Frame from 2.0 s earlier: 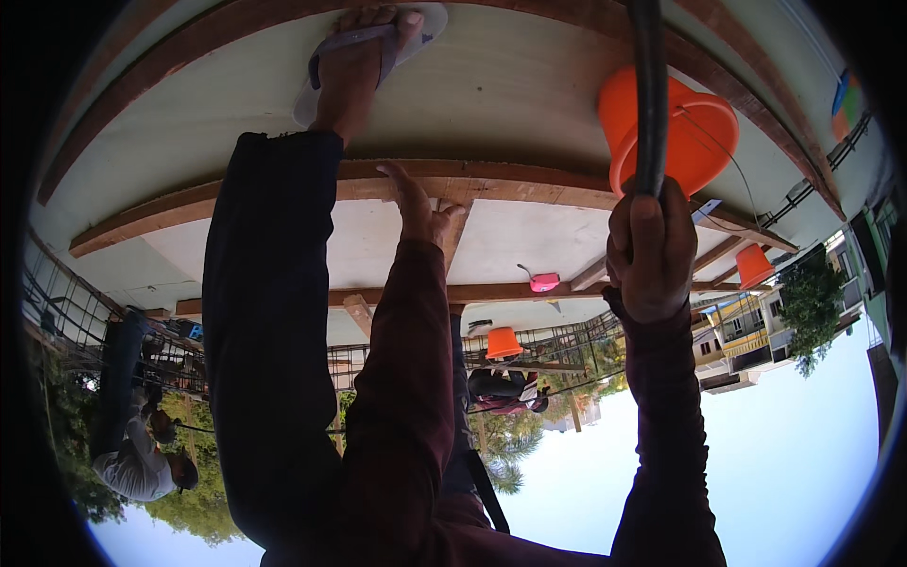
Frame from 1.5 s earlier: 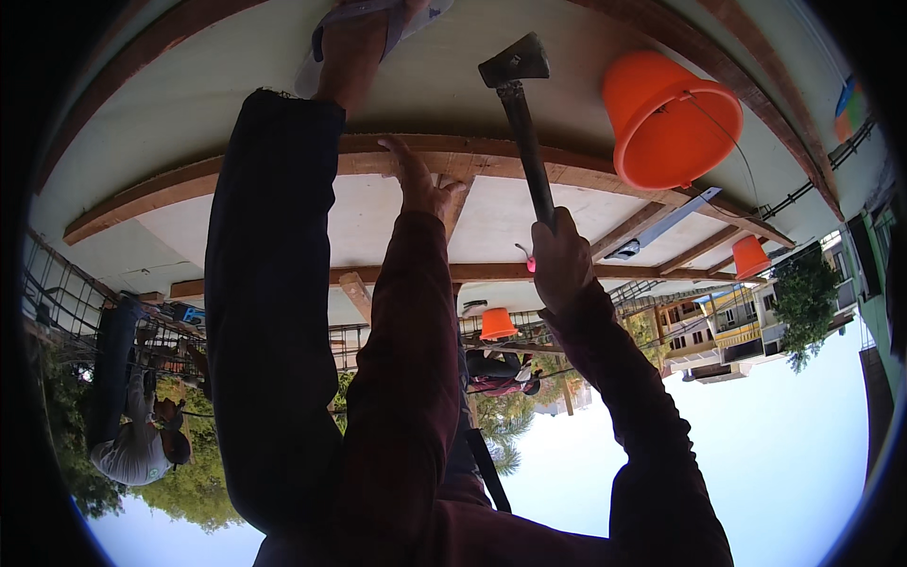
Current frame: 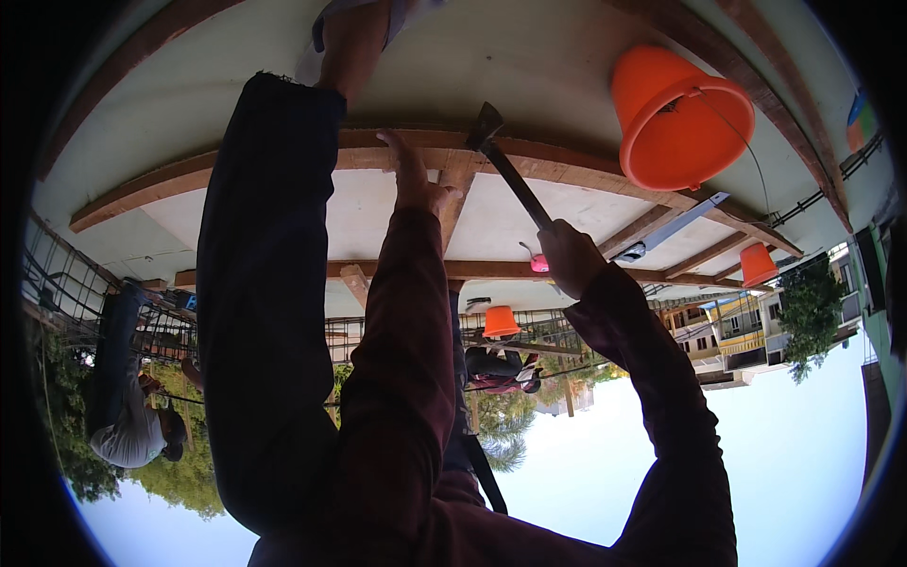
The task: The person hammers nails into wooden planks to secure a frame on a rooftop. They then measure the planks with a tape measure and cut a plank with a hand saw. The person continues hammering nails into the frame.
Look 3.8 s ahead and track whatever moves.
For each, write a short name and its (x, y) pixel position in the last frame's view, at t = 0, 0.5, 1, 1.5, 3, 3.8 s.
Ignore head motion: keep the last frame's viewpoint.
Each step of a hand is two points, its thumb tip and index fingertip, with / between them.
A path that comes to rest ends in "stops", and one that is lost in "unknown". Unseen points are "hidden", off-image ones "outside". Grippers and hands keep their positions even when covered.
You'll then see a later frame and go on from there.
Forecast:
metal hatchet-style hammer: (516, 181) (521, 159) (539, 217) (424, 316) (477, 438) (356, 420)
steel nail: hidden hidden hidden (645, 92) (874, 309) (644, 380)
left hand: outside (418, 4)/outside outside (637, 107)/(639, 81) (867, 319)/(873, 297) (642, 379)/(641, 372)
right hand: (536, 241)/(545, 236) (555, 228)/(563, 223) (530, 300)/(540, 292) (405, 350)/(402, 355) (452, 458)/(437, 456) (359, 422)/(350, 421)

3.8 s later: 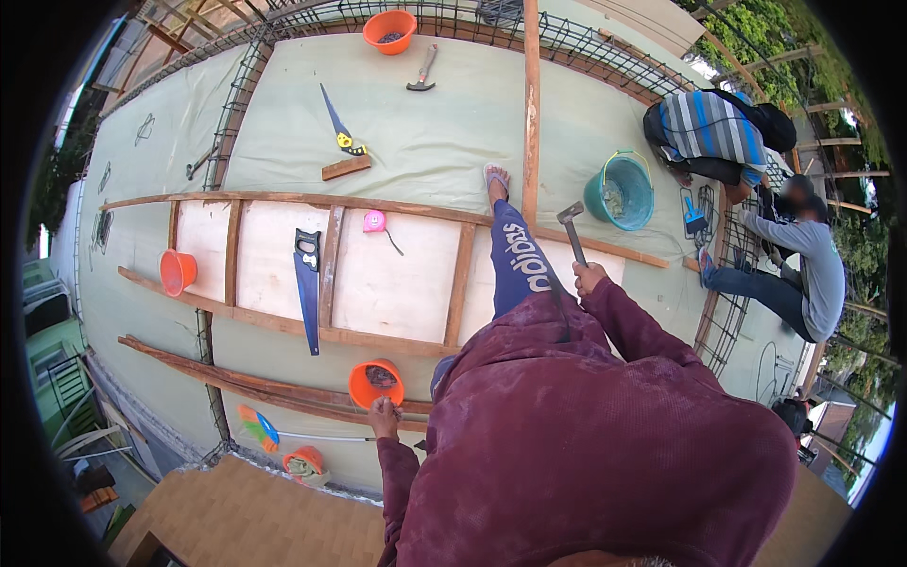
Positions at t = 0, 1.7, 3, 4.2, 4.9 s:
metal hatchet-style hammer: (575, 242) (612, 346) (517, 117) (489, 196) (482, 193)
steel nail: (384, 401) (366, 27) (421, 92) (469, 206) (467, 206)
left hand: (381, 397)/(383, 397) (359, 35)/(361, 33) (415, 125)/(415, 126) (468, 229)/(470, 230) (467, 228)/(468, 230)
right hand: (566, 261)/(571, 269) (590, 311)/(568, 316) (518, 125)/(522, 138) (490, 204)/(496, 211) (488, 199)/(494, 209)

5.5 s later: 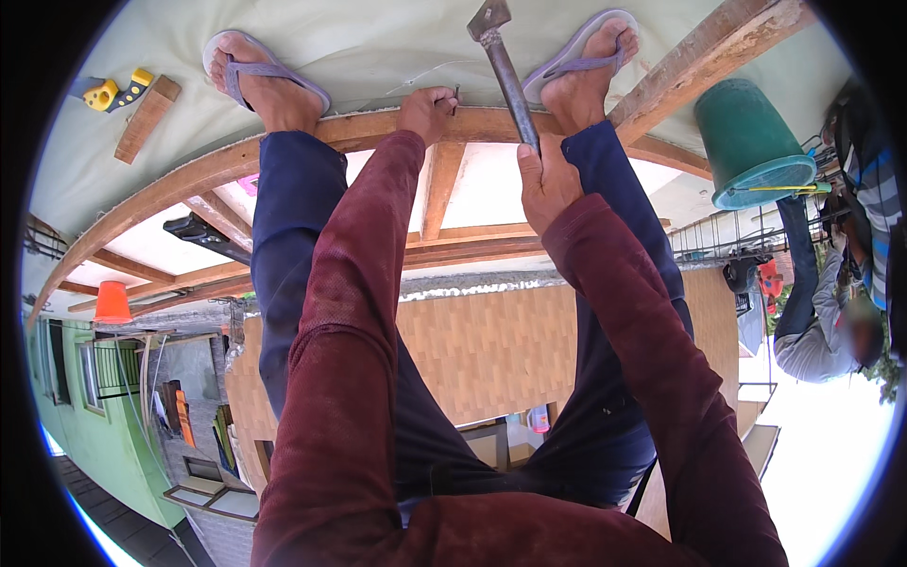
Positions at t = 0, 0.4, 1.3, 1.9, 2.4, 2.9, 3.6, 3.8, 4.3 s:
metal hatchet-style hammer: (510, 85) (525, 49) outside (533, 27) (524, 46) (496, 87) outside (538, 57) (491, 140)
left hand: (451, 100)/(453, 101) (404, 116)/(388, 140) (403, 117)/(397, 134) (407, 115)/(398, 135) (407, 120)/(397, 138) (409, 120)/(399, 142) (403, 122)/(401, 133) (398, 117)/(399, 133) (394, 120)/(405, 140)
right hand: (521, 147)/(527, 157) (529, 120)/(535, 133) (546, 77)/(551, 93) (521, 115)/(534, 119) (526, 125)/(533, 144) (512, 149)/(525, 156) (567, 47)/(548, 72) (529, 128)/(536, 127) (505, 184)/(521, 192)

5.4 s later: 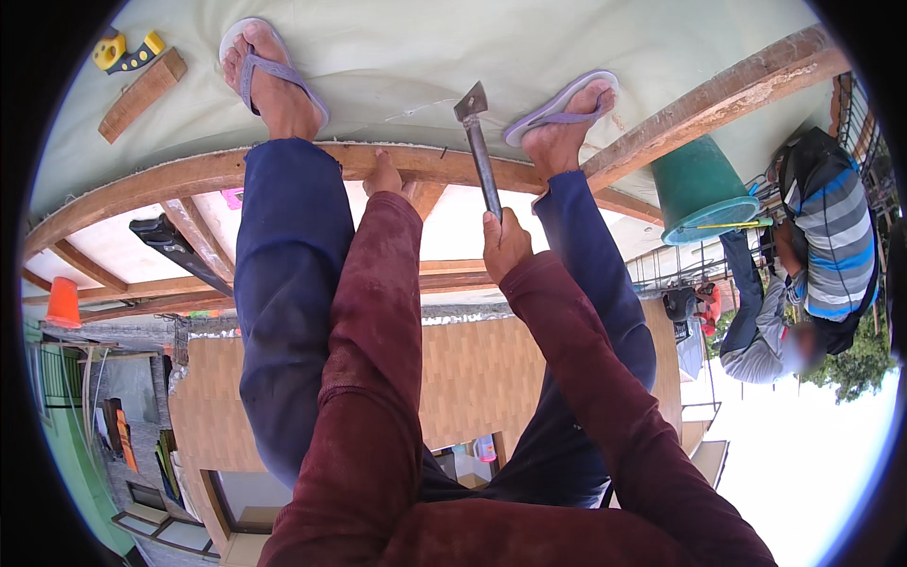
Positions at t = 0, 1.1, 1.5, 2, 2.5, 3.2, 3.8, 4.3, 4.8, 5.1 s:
metal hatchet-style hammer: (482, 159) (594, 59) (486, 177) (753, 54) (480, 168) (495, 165) (666, 114) (474, 181) (484, 198) (464, 194)
right hand: (485, 214)/(494, 226) (590, 118)/(572, 140) (485, 218)/(493, 231) (681, 90)/(626, 97) (481, 221)/(489, 236) (496, 221)/(500, 236) (585, 155)/(554, 156) (483, 221)/(489, 233) (489, 250)/(491, 257) (472, 239)/(481, 251)

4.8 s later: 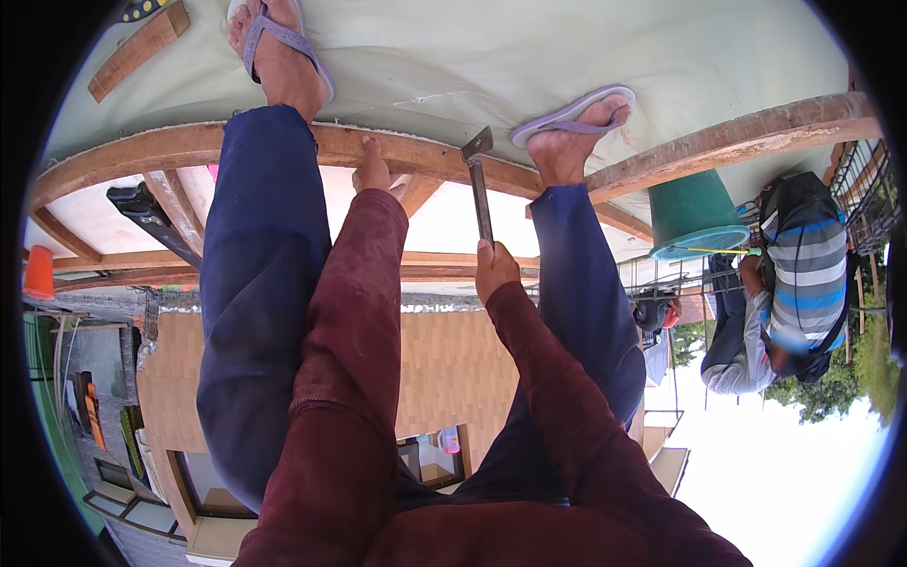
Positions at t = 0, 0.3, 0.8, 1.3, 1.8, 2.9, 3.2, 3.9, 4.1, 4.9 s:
metal hatchet-style hammer: (480, 196) (462, 190) (465, 201) (469, 197) (477, 191) (623, 170) (801, 360) hidden hidden hidden
left hand: (370, 132)/(378, 152) (369, 133)/(375, 154) (370, 134)/(380, 154) (372, 133)/(375, 150) (369, 134)/(381, 155) (510, 60)/(483, 67) unknown
right hand: (479, 249)/(481, 255) (467, 237)/(473, 250) (466, 246)/(472, 255) (471, 236)/(476, 251) (477, 230)/(482, 245) (625, 223)/(607, 258) (754, 395)/(757, 393) unknown

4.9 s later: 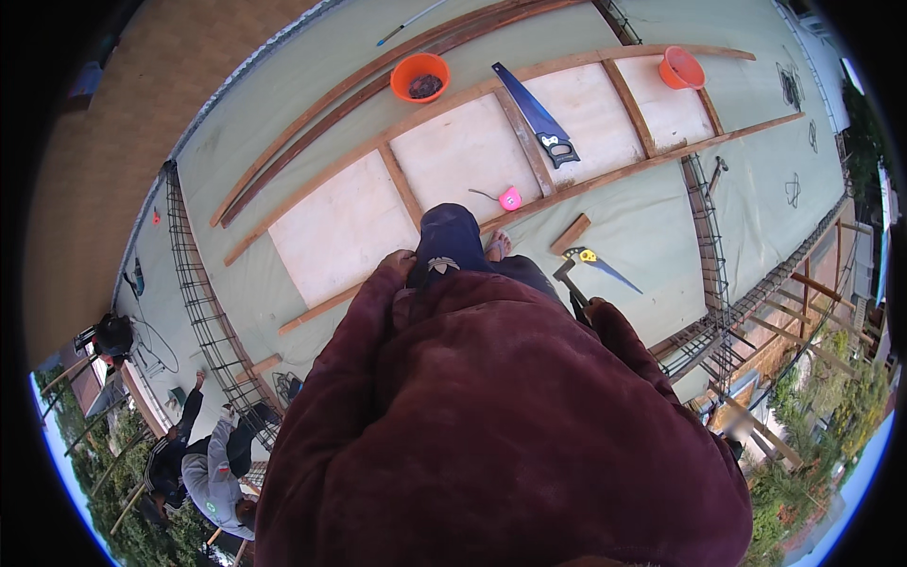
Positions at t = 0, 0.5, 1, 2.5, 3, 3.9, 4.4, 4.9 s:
metal hatchet-style hammer: (572, 288) (582, 264) (582, 264) hidden (191, 83) (207, 151) (220, 192) (230, 168)
left hand: (414, 259)/(413, 256) (385, 265)/(387, 264) (392, 260)/(394, 260) (291, 186)/(298, 189) (332, 112)/(345, 113) (313, 153)/(324, 155) (261, 125)/(270, 132) (248, 119)/(252, 118)
right hand: (576, 313)/(584, 312) (577, 288)/(585, 289) (583, 290)/(589, 290) (365, 12)/(371, 8) (205, 71)/(206, 66) (212, 131)/(210, 126) (215, 176)/(211, 173) (211, 151)/(217, 166)

